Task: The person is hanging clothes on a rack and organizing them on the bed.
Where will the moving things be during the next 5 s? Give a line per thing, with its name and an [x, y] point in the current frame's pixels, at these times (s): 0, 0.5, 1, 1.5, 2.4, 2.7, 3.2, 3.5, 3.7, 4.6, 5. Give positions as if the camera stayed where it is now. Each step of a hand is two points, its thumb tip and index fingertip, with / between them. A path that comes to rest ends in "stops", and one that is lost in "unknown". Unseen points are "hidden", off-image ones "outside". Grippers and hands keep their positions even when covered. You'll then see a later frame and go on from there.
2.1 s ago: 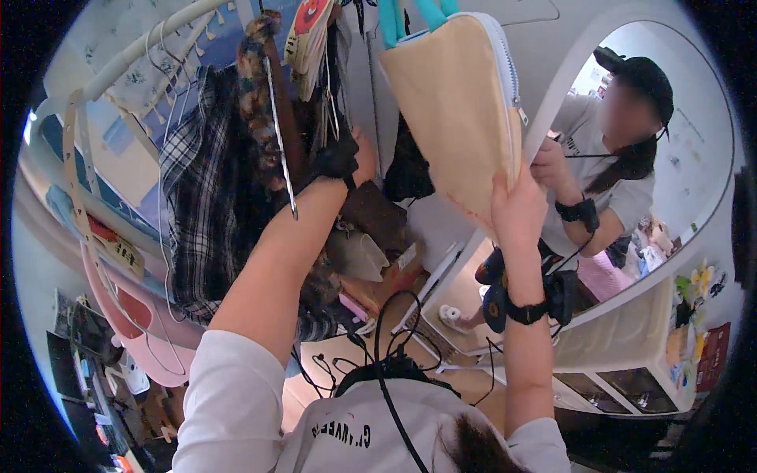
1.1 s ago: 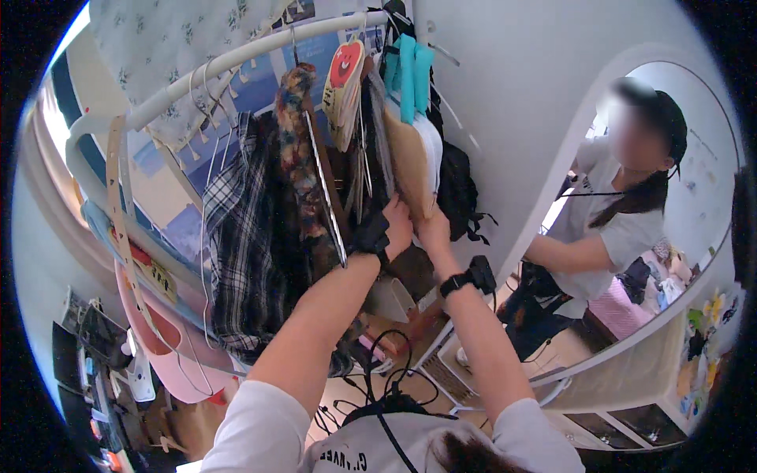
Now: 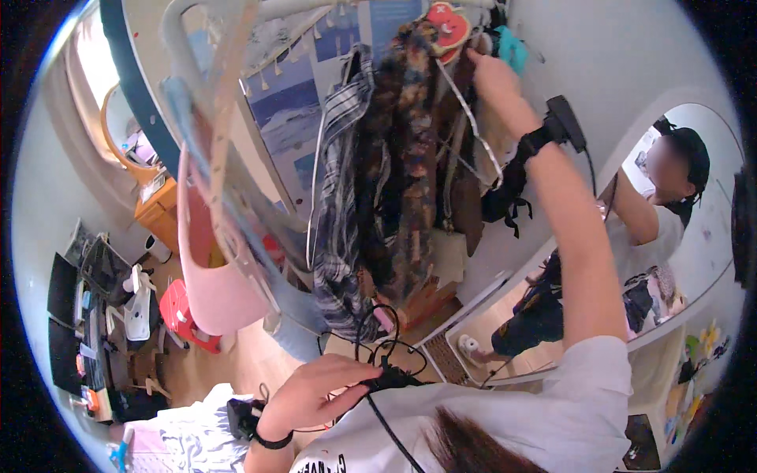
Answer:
brown patterned furry garment: [408, 160] [403, 174] [452, 161] [435, 195] hidden hidden hidden hidden hidden hidden hidden
plaid shirt: [341, 195] [341, 195] [341, 195] [363, 227] [441, 215] [444, 208] [445, 189] stops
wire hanger: [317, 177] [317, 177] [317, 177] [317, 177] [317, 177] [317, 177] [382, 147] [420, 193] [446, 225] hidden hidden
left hand: [363, 391]/[375, 374] [271, 410]/[276, 399] [255, 421]/[256, 412] [257, 428]/[258, 419] [249, 449]/[250, 442] [251, 455]/[252, 450] [248, 446]/[248, 440] [248, 447]/[249, 441] [246, 448]/[246, 440] [236, 451]/[237, 444] [245, 456]/[245, 449]
right hand: [478, 63]/[471, 58] [423, 51]/[443, 49] [493, 48]/[499, 48] [361, 93]/[387, 58] [503, 62]/[488, 45] [507, 52]/[491, 35] [351, 37]/[361, 47] [340, 47]/[331, 59] [442, 96]/[432, 78] [445, 263]/[447, 261] [433, 272]/[436, 272]

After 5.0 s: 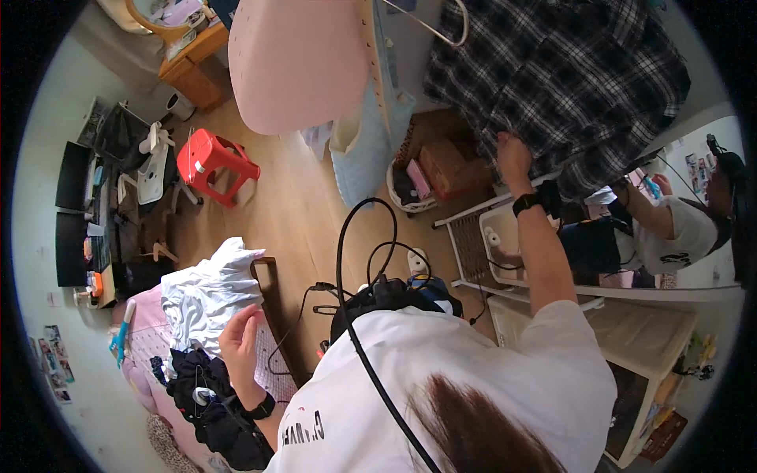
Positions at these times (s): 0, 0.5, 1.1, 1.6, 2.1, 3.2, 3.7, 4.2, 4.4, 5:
wire hanger: hidden [469, 134] [500, 161] [528, 153] [556, 164] [536, 172] [529, 165] [528, 163] [533, 164] [567, 161]
pink perforated bag: [298, 65] [298, 65] [298, 22] [276, 39] [282, 47] [282, 47] [282, 47] [282, 47] [282, 47] [236, 61]
beige belt: [376, 59] [376, 59] [376, 59] [376, 59] outside outside outside outside outside outside
left hand: [253, 319]/[254, 310] [281, 249]/[282, 232] [314, 101]/[247, 60] outside unknown
right hand: [499, 139]/[500, 142] [489, 131]/[483, 120] [522, 177]/[515, 165] [563, 195]/[557, 174] [582, 207]/[577, 189] [563, 202]/[557, 188] [557, 194]/[549, 181] [555, 188]/[548, 176] [566, 191]/[561, 174] [596, 237]/[604, 205]

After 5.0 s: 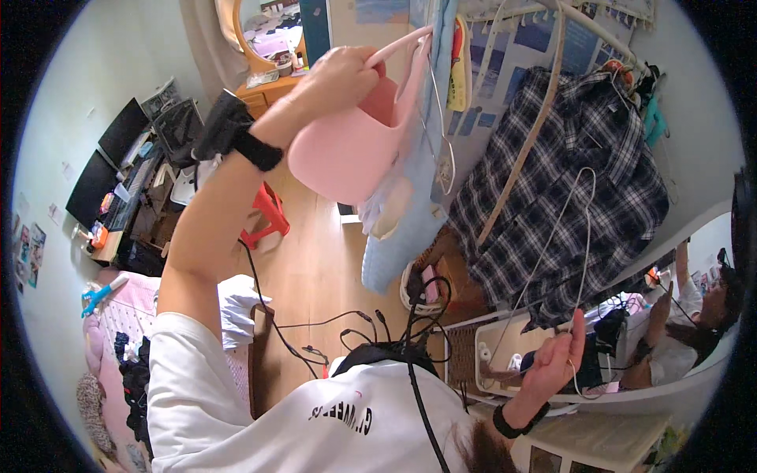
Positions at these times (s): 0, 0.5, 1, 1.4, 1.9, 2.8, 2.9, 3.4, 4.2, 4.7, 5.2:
wire hanger: [556, 278] [548, 288] [480, 313] [481, 284] [445, 295] [238, 274] [231, 267] [208, 258] [212, 286] [200, 290] [210, 288]
pink perforated bag: [349, 142] [364, 135] [390, 133] stops
black top with red label: [154, 378] [154, 378] [154, 378] [154, 378] [154, 378] [154, 378] [154, 378] [154, 378] [148, 375] [123, 372] [148, 369]
left hand: [368, 74]/[375, 68] [374, 85]/[379, 68] [330, 194]/[316, 154] [244, 333]/[244, 327] [239, 354]/[240, 348] [249, 452]/[250, 452] [237, 451]/[239, 451] [165, 368]/[165, 368] [162, 377]/[164, 378] [138, 355]/[136, 351] [173, 326]/[171, 327]
right hand: [567, 333]/[579, 311] [564, 345]/[572, 322] [516, 335]/[512, 322] [503, 290]/[503, 281] [476, 313]/[474, 302] [240, 257]/[237, 252] [228, 252]/[226, 249] [205, 243]/[207, 244] [208, 271]/[211, 271] [194, 278]/[196, 279] [204, 274]/[208, 274]

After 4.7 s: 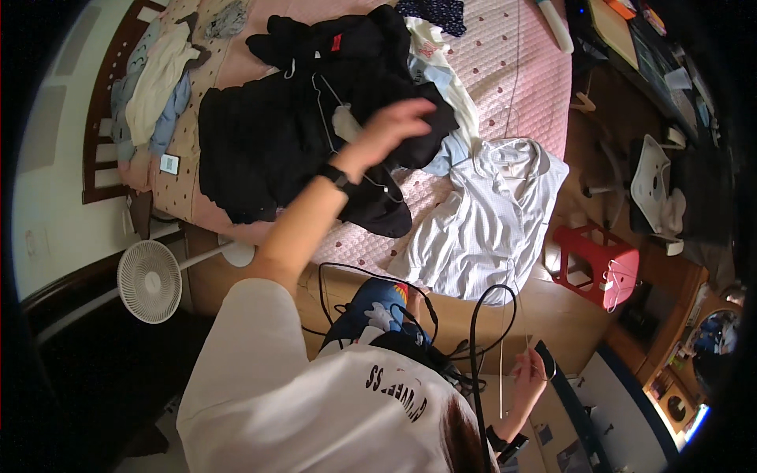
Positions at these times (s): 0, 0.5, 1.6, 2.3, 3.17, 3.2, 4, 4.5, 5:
wire hanger: [511, 355] [505, 372] [540, 359] [543, 232] outside outside outside outside outside
white knit cardigan: [487, 219] [487, 219] [504, 246] [317, 408] [294, 454] [292, 450] outside outside outside
black top with red label: [367, 101] [396, 121] outside stops
left hand: [423, 129]/[432, 110] [483, 171]/[481, 161] [546, 192]/[544, 190] [123, 458]/[111, 447] [193, 467]/[187, 455] [192, 460]/[185, 441] outside outside outside
right hand: [528, 358]/[529, 350] [521, 385]/[521, 377] [557, 374]/[559, 366] [567, 245]/[564, 234] outside outside outside outside outside

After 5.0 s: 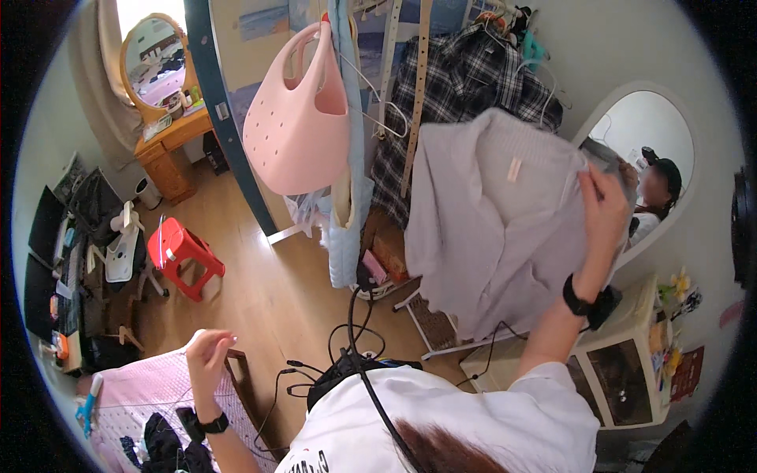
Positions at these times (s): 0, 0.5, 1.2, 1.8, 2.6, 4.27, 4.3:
white knit cardigan: [497, 219] [465, 137] [431, 173] hidden hidden hidden hidden
wire hanger: outside outside outside outside outside [149, 457] [151, 460]
left hand: [226, 340]/[227, 338] [198, 410]/[202, 409] [264, 472]/[265, 468] outside outside unknown
right hand: [586, 176]/[592, 164] [526, 31]/[534, 29] [462, 171]/[473, 170] [414, 261]/[413, 259] [286, 358]/[287, 353] [137, 452]/[132, 450] [139, 455]/[135, 454]

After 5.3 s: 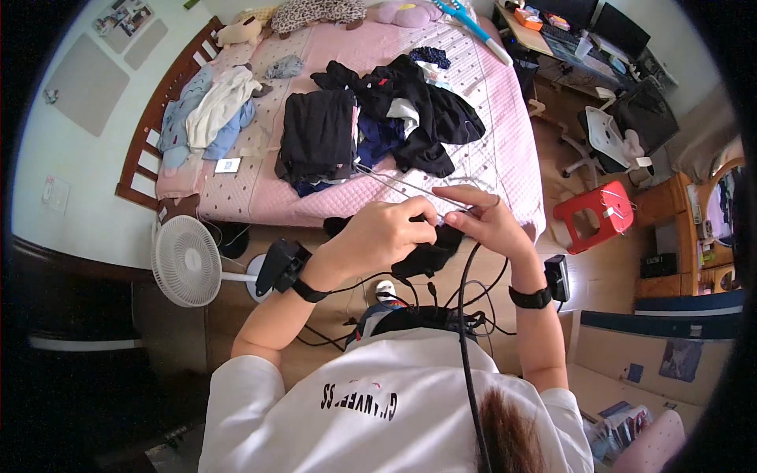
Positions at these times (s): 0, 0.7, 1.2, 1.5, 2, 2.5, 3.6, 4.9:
wire hanger: [426, 195] [487, 170] [522, 179] [418, 218] [397, 212] [558, 167] [544, 85] [478, 79]
black trousers: [420, 248] [477, 237] [401, 192] [391, 169] [403, 185] [461, 173] [440, 142] [428, 156]
left hand: [410, 241]/[425, 240] [466, 233]/[460, 197] [401, 131]/[412, 120] [375, 84]/[392, 72] [396, 109]/[400, 95] [358, 126]/[394, 97] [436, 67]/[406, 75] [285, 104]/[272, 112]
right hand: [443, 219]/[439, 191] [508, 183]/[498, 165] [573, 173]/[553, 170] [473, 195]/[466, 216] [471, 157]/[450, 189] [578, 112]/[575, 129] [537, 147]/[560, 135] [627, 143]/[609, 142]

